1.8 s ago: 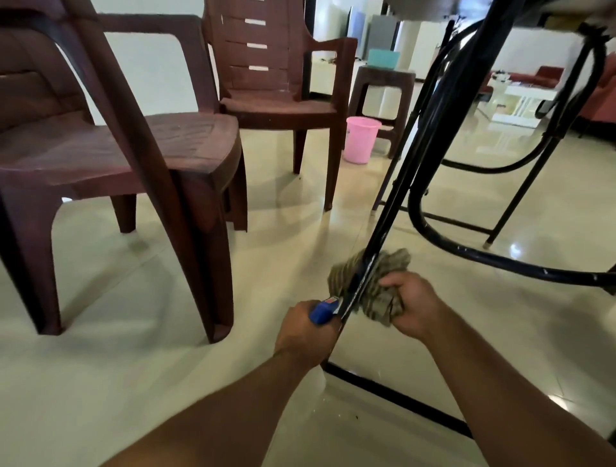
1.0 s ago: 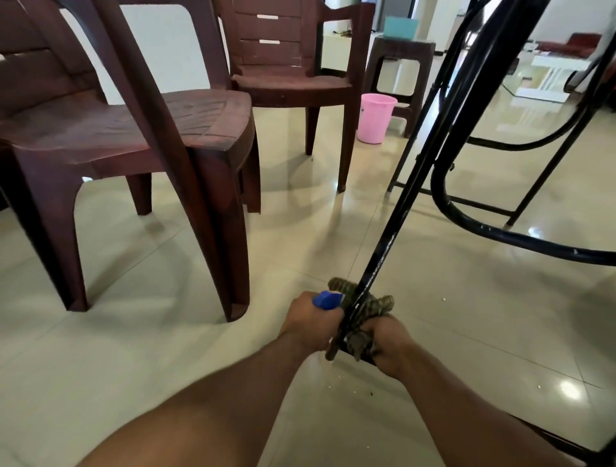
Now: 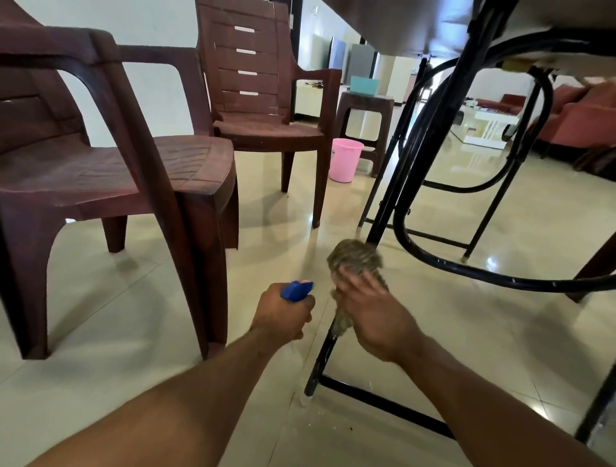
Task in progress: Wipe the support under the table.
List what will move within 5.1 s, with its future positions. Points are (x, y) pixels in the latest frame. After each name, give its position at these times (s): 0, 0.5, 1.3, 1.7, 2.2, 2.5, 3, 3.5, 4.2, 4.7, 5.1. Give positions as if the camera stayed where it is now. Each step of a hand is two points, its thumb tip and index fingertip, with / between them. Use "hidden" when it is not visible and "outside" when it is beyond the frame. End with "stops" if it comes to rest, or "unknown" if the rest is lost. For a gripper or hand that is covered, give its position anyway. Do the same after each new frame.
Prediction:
spray bottle with blue nozzle: (295, 292) (313, 293) (296, 337) (301, 333) (286, 326) (284, 328) (282, 329) (287, 303) (319, 335) (478, 397) (556, 456)
green checked cloth: (352, 267) (371, 217) (347, 301) (333, 307) (310, 365) (304, 375) (313, 389) (296, 423) (349, 443) outside outside
left hand: (309, 299)/(309, 300) (327, 303)/(328, 304) (307, 344)/(305, 344) (313, 343)/(313, 344) (297, 336)/(293, 343) (295, 335)/(292, 341) (294, 338)/(291, 341) (299, 311)/(298, 309) (327, 350)/(323, 350) (489, 416)/(481, 410) outside
right hand: (350, 311)/(329, 280) (354, 264)/(352, 220) (344, 351)/(335, 313) (329, 354)/(322, 317) (312, 399)/(302, 365) (300, 409)/(296, 374) (324, 431)/(320, 397) (314, 433)/(307, 404) (377, 426)/(361, 416) outside outside

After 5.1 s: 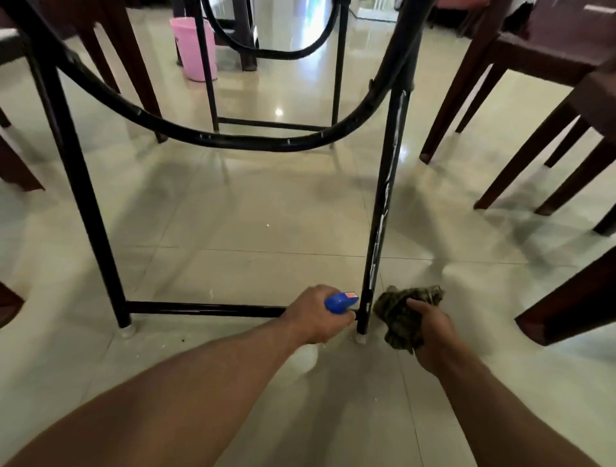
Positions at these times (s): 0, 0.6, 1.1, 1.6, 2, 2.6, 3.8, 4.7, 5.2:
spray bottle with blue nozzle: (339, 303) (341, 274) (346, 177) (321, 118) (289, 119) (258, 127) (286, 173) (294, 208) (287, 222)
green checked cloth: (404, 313) (382, 270) (410, 163) (439, 116) (398, 78) (390, 48) (372, 167) (373, 230) (383, 257)
left hand: (352, 312)/(345, 312) (360, 273)/(346, 290) (372, 170)/(359, 201) (351, 113)/(353, 131) (323, 111)/(331, 118) (291, 121)/(295, 125) (315, 170)/(311, 194) (319, 210)/(312, 231) (307, 225)/(300, 240)
right hand: (407, 305)/(403, 303) (388, 252)/(362, 256) (430, 135)/(408, 135) (445, 97)/(457, 94) (366, 122)/(364, 85) (345, 103)/(347, 63) (358, 205)/(398, 145) (344, 267)/(394, 236) (383, 275)/(382, 248)

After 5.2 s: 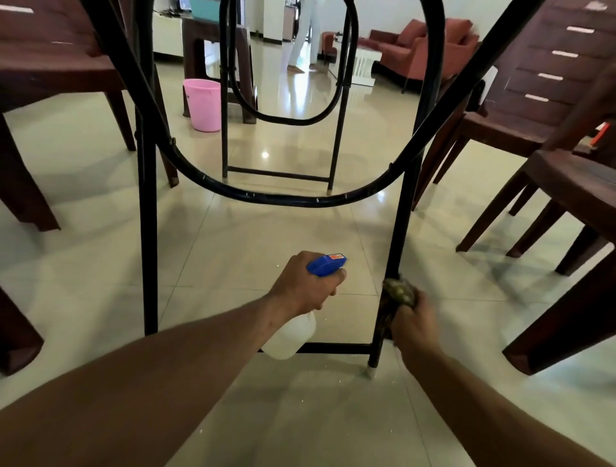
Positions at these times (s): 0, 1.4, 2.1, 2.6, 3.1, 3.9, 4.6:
spray bottle with blue nozzle: (325, 266) (309, 258) (294, 274) (279, 312) (322, 306) hidden hidden
green checked cloth: (398, 295) (383, 315) (352, 359) (323, 318) (393, 278) hidden hidden
left hand: (343, 269)/(336, 281) (324, 259)/(323, 262) (312, 279)/(309, 287) (293, 329)/(291, 324) (351, 327)/(349, 330) unknown
right hand: (400, 310)/(397, 287) (363, 334)/(387, 313) (343, 368)/(361, 363) (329, 294)/(332, 299) (377, 280)/(374, 277) unknown

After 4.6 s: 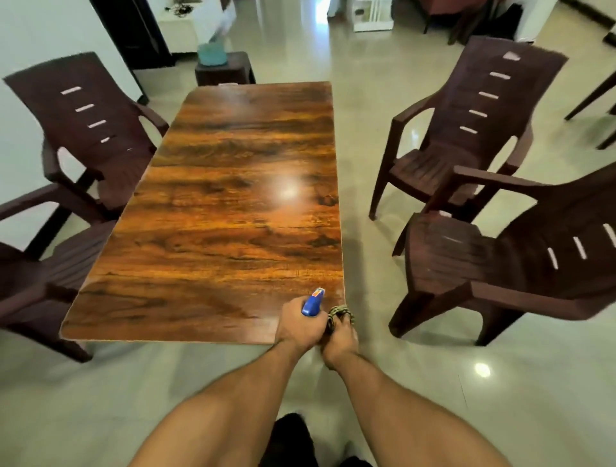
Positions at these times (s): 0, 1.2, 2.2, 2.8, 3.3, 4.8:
spray bottle with blue nozzle: (313, 304) (306, 141) (276, 67) (270, 66) (321, 60) (313, 175)
green checked cloth: (339, 317) (332, 150) (297, 78) (275, 79) (304, 76) (294, 180)
left hand: (321, 314)/(315, 321) (312, 144)/(311, 148) (281, 67)/(282, 70) (272, 68)/(276, 63) (317, 57)/(322, 61) (309, 175)/(309, 173)
right hand: (319, 331)/(328, 316) (333, 157)/(329, 149) (294, 91)/(280, 87) (290, 85)/(274, 88) (310, 69)/(317, 82) (292, 181)/(296, 182)

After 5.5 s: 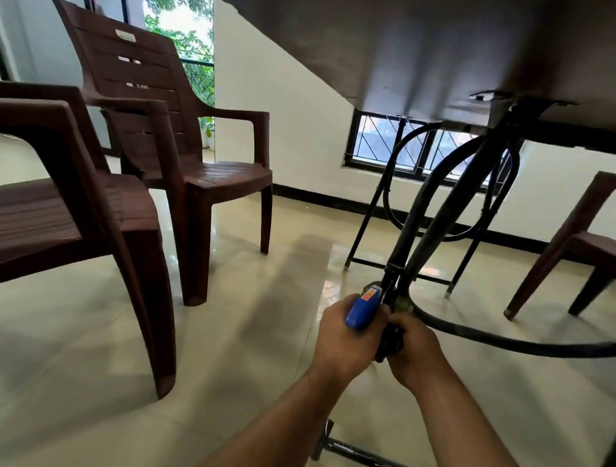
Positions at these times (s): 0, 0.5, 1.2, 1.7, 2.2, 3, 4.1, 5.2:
spray bottle with blue nozzle: (363, 309) (352, 310) (330, 310) (330, 334) (303, 360) (301, 384) (284, 384) outside
green checked cloth: (391, 323) (410, 307) (379, 300) (380, 327) (366, 326) (352, 386) outside outside
left hand: (386, 310)/(381, 318) (375, 301)/(370, 322) (354, 300)/(355, 317) (356, 329)/(355, 342) (327, 353)/(317, 369) (322, 382)/(319, 394) (300, 385)/(294, 398) outside
right hand: (383, 319)/(373, 311) (420, 305)/(411, 302) (363, 313)/(348, 293) (365, 341)/(348, 328) (361, 361)/(357, 327) (353, 416)/(339, 396) outside outside

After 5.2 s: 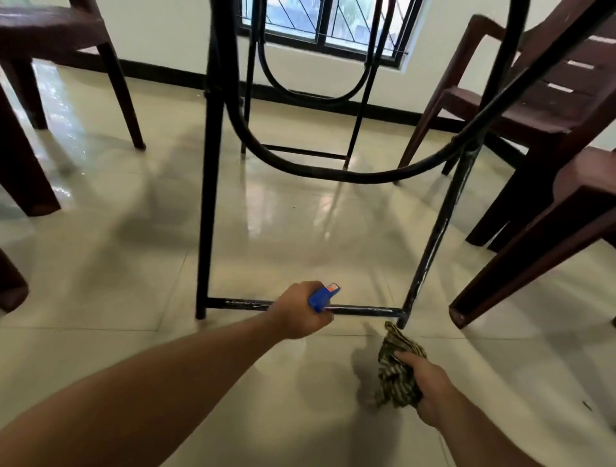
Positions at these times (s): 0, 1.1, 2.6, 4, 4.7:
spray bottle with blue nozzle: (322, 298) (331, 304) (250, 313) (190, 305) (258, 308)
green checked cloth: (397, 368) (363, 311) (314, 309) (242, 309) (335, 309)
left hand: (332, 314)/(323, 308) (342, 308)/(335, 315) (261, 317)/(258, 315) (203, 308)/(196, 309) (268, 311)/(263, 314)
right hand: (389, 357)/(396, 365) (374, 333)/(367, 298) (302, 332)/(297, 292) (243, 323)/(258, 285) (325, 327)/(331, 296)

